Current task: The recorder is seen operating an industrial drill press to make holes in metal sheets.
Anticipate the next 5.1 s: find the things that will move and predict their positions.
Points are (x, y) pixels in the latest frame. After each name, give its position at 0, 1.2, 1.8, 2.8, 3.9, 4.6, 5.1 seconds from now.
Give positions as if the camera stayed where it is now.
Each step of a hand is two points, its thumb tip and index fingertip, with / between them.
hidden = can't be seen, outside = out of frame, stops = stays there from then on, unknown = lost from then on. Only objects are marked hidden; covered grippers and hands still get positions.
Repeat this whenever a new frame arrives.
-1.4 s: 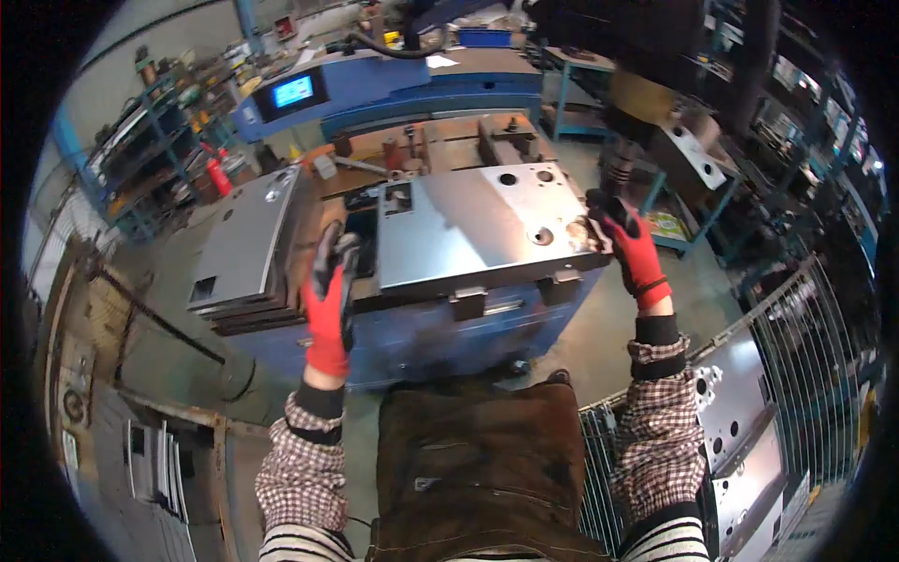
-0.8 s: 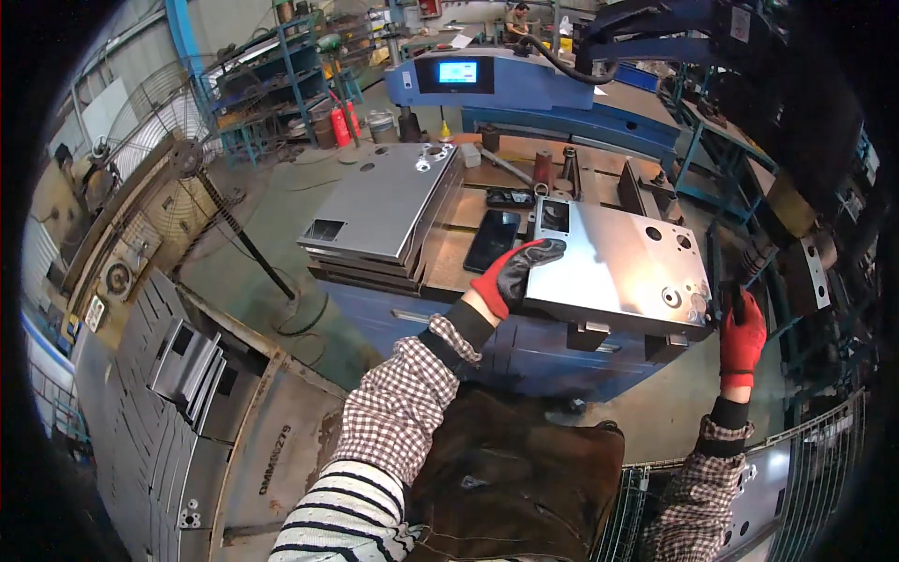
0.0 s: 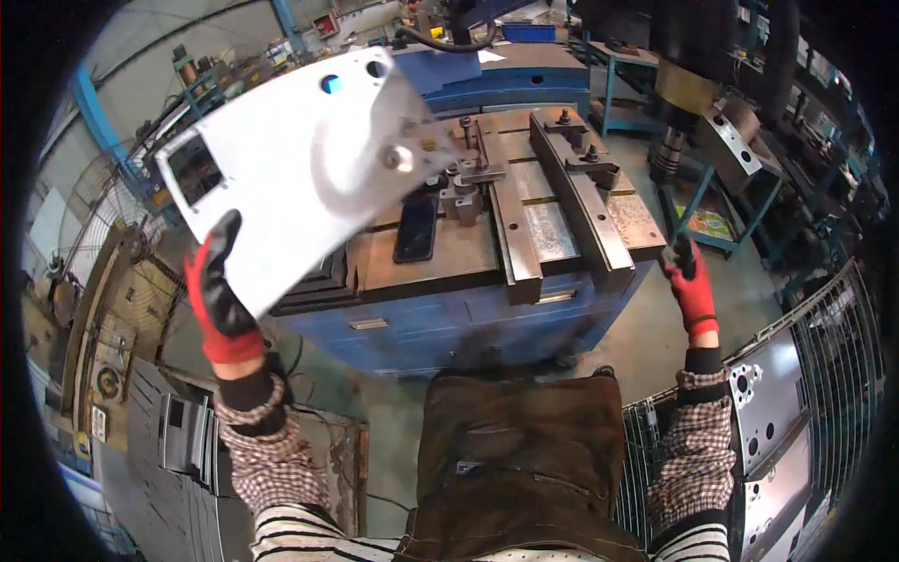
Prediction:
flanged metal panel with holes: (302, 169) (297, 226) (293, 225) (295, 215) stops
flanged metal panel with holes: (778, 485) (778, 485) (778, 485) (792, 463) (731, 353) (511, 373) (565, 282)
left hand: (216, 255)/(227, 222) (260, 284)/(270, 235) (332, 259)/(309, 228) (350, 277)/(324, 237) (584, 426)/(605, 370) (430, 407)/(431, 355) (496, 316)/(510, 241)
right hand: (665, 267)/(682, 237) (656, 246)/(652, 236) (664, 319)/(662, 305) (784, 439)/(783, 457) (682, 468)/(689, 451) (621, 230)/(625, 212) (662, 288)/(672, 254)

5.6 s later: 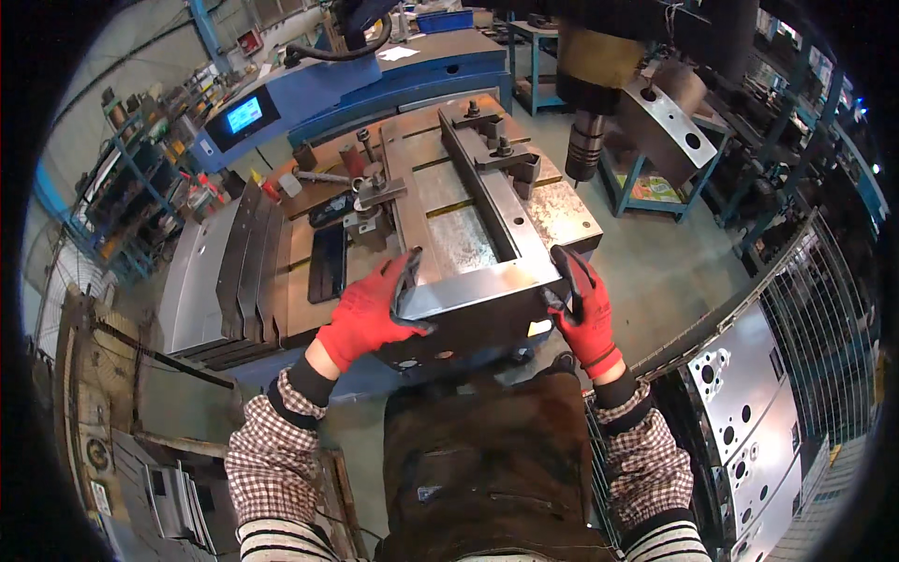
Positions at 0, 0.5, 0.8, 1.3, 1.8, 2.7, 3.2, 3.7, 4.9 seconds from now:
flanged metal panel with holes: (471, 312) (462, 309) (458, 310) (455, 312) (454, 314) (449, 312) (451, 311) (449, 311) (458, 313)
swing-arm drill head with brass collar: (597, 60) (597, 60) (597, 60) (596, 55) (559, 111) (532, 145) (529, 143) (510, 146) (526, 153)
left hand: (421, 333)/(409, 254) (489, 313)/(487, 263) (490, 312)/(489, 263) (495, 308)/(493, 261) (501, 307)/(495, 257) (509, 306)/(495, 255) (503, 306)/(501, 254) stops
right hand: (547, 305)/(565, 255) (647, 247)/(652, 207) (770, 36)/outside outside (735, 11)/outside (684, 64)/(692, 6) (669, 59)/(667, 7) (651, 60)/outside (702, 67)/(665, 23)

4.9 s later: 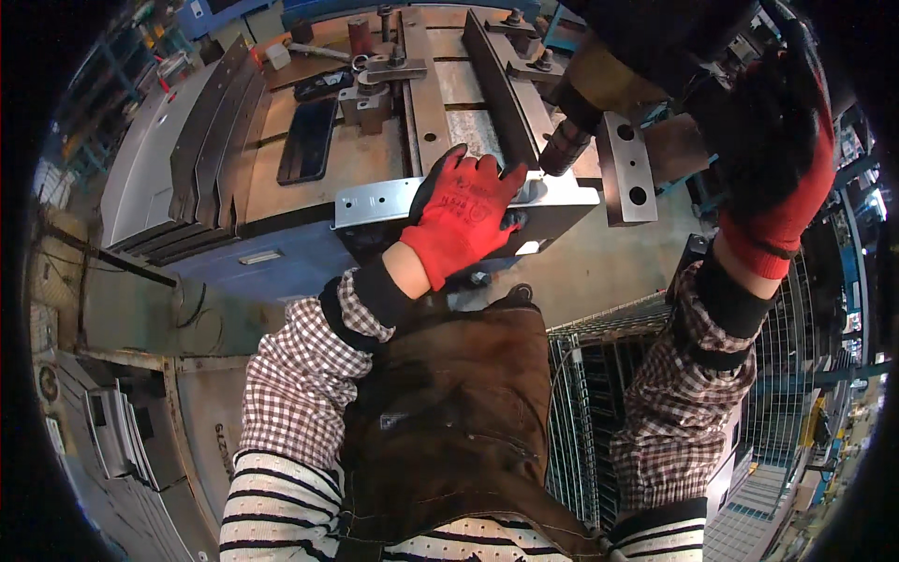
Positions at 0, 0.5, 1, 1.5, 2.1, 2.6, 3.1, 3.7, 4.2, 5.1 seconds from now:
right hand: (803, 104)/(781, 51) (732, 63)/(779, 19) (741, 70)/(781, 24) (774, 94)/(795, 50) unknown

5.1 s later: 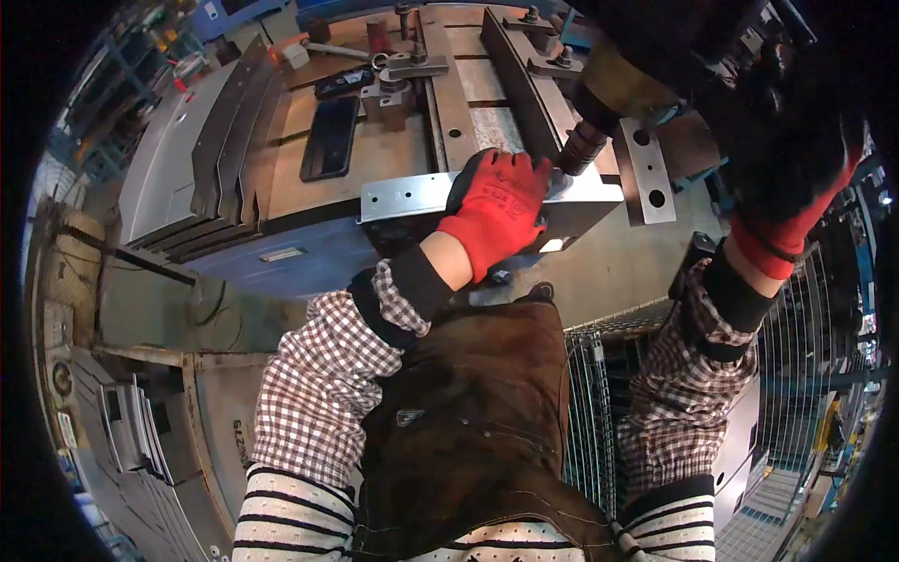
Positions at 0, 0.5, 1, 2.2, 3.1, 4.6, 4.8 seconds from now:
flanged metal panel with holes: (492, 214) (489, 214) (493, 214) (492, 214) (501, 212) (496, 194) (493, 194)
swing-arm drill head with brass collar: hidden hidden (578, 77) (623, 84) outside outside outside
left hand: (536, 225)/(544, 163) (535, 223)/(541, 162) (513, 217)/(518, 158) (536, 222)/(541, 163) (543, 222)/(549, 165) (564, 215)/(570, 185) (560, 218)/(565, 198)

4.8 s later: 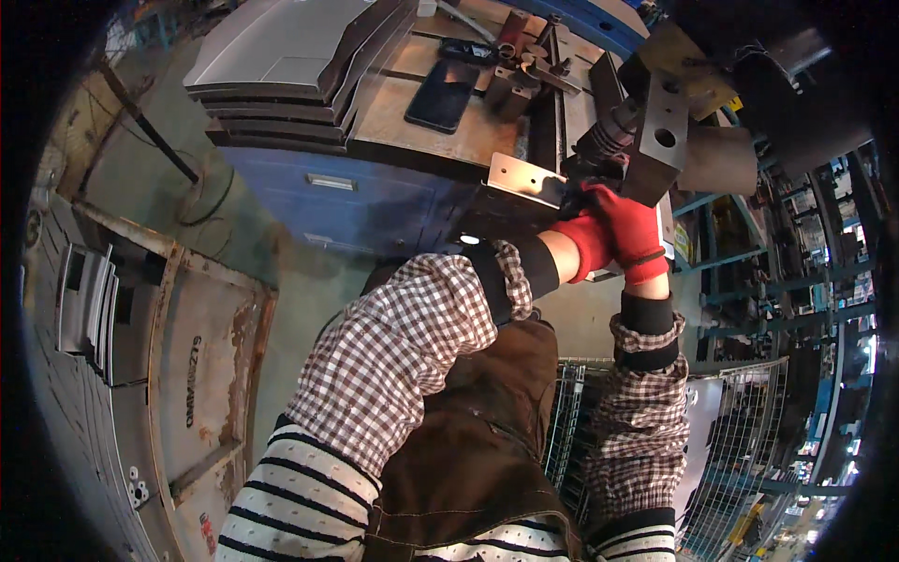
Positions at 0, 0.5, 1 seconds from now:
left hand: (616, 254)/(622, 239) (607, 251)/(624, 210) (602, 251)/(621, 207)
right hand: (596, 186)/(596, 169) (781, 176)/(803, 140) unknown

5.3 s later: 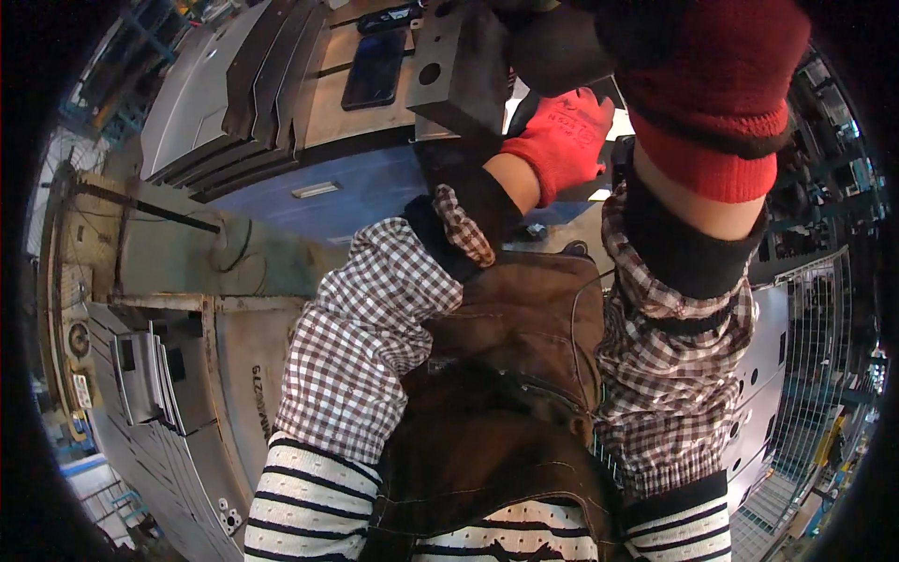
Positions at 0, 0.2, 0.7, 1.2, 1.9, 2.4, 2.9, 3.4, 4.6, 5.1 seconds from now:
flanged metal panel with holes: (517, 152) (517, 152) (501, 151) (500, 140) (534, 162) (533, 153) (528, 156) (525, 153) (529, 145) (540, 151)
swing-arm drill head with brass collar: (520, 21) (517, 17) (508, 13) (498, 1) outside outside outside outside outside outside
left hand: (598, 156)/(596, 109) (598, 164)/(592, 120) (599, 161)/(595, 111) (616, 156)/(606, 104) (590, 173)/(597, 111) (591, 167)/(588, 115) (591, 169)/(580, 124) (589, 163)/(586, 108) (595, 153)/(592, 107) (588, 161)/(587, 116)

